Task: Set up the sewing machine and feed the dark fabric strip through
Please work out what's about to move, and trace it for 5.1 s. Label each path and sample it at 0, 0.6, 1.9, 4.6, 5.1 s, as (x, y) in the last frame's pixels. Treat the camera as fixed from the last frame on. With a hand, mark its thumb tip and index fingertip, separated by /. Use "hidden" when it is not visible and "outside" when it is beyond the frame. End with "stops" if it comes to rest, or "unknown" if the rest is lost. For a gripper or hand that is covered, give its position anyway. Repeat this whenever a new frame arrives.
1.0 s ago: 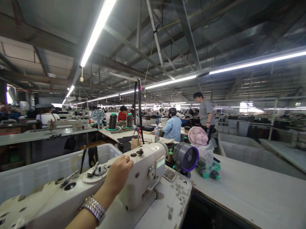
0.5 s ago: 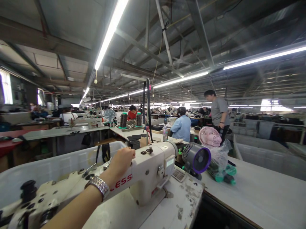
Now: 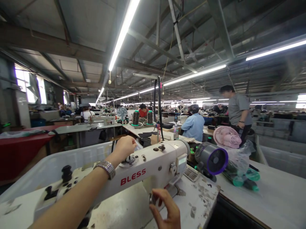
small metal bobbin: (153, 198) (131, 154) (124, 158) (130, 157) (130, 157)
left hand: (136, 145)/(133, 148) (119, 158)/(120, 162) (119, 162)/(120, 165) stops
right hand: (153, 205)/(153, 194) (133, 156)/(129, 152) (124, 159)/(123, 157) unknown

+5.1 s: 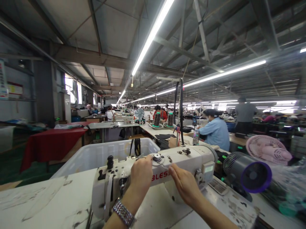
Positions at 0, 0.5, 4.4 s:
left hand: (147, 161)/(149, 162) (150, 160)/(152, 163) outside
right hand: (169, 170)/(169, 180) (162, 161)/(166, 163) outside

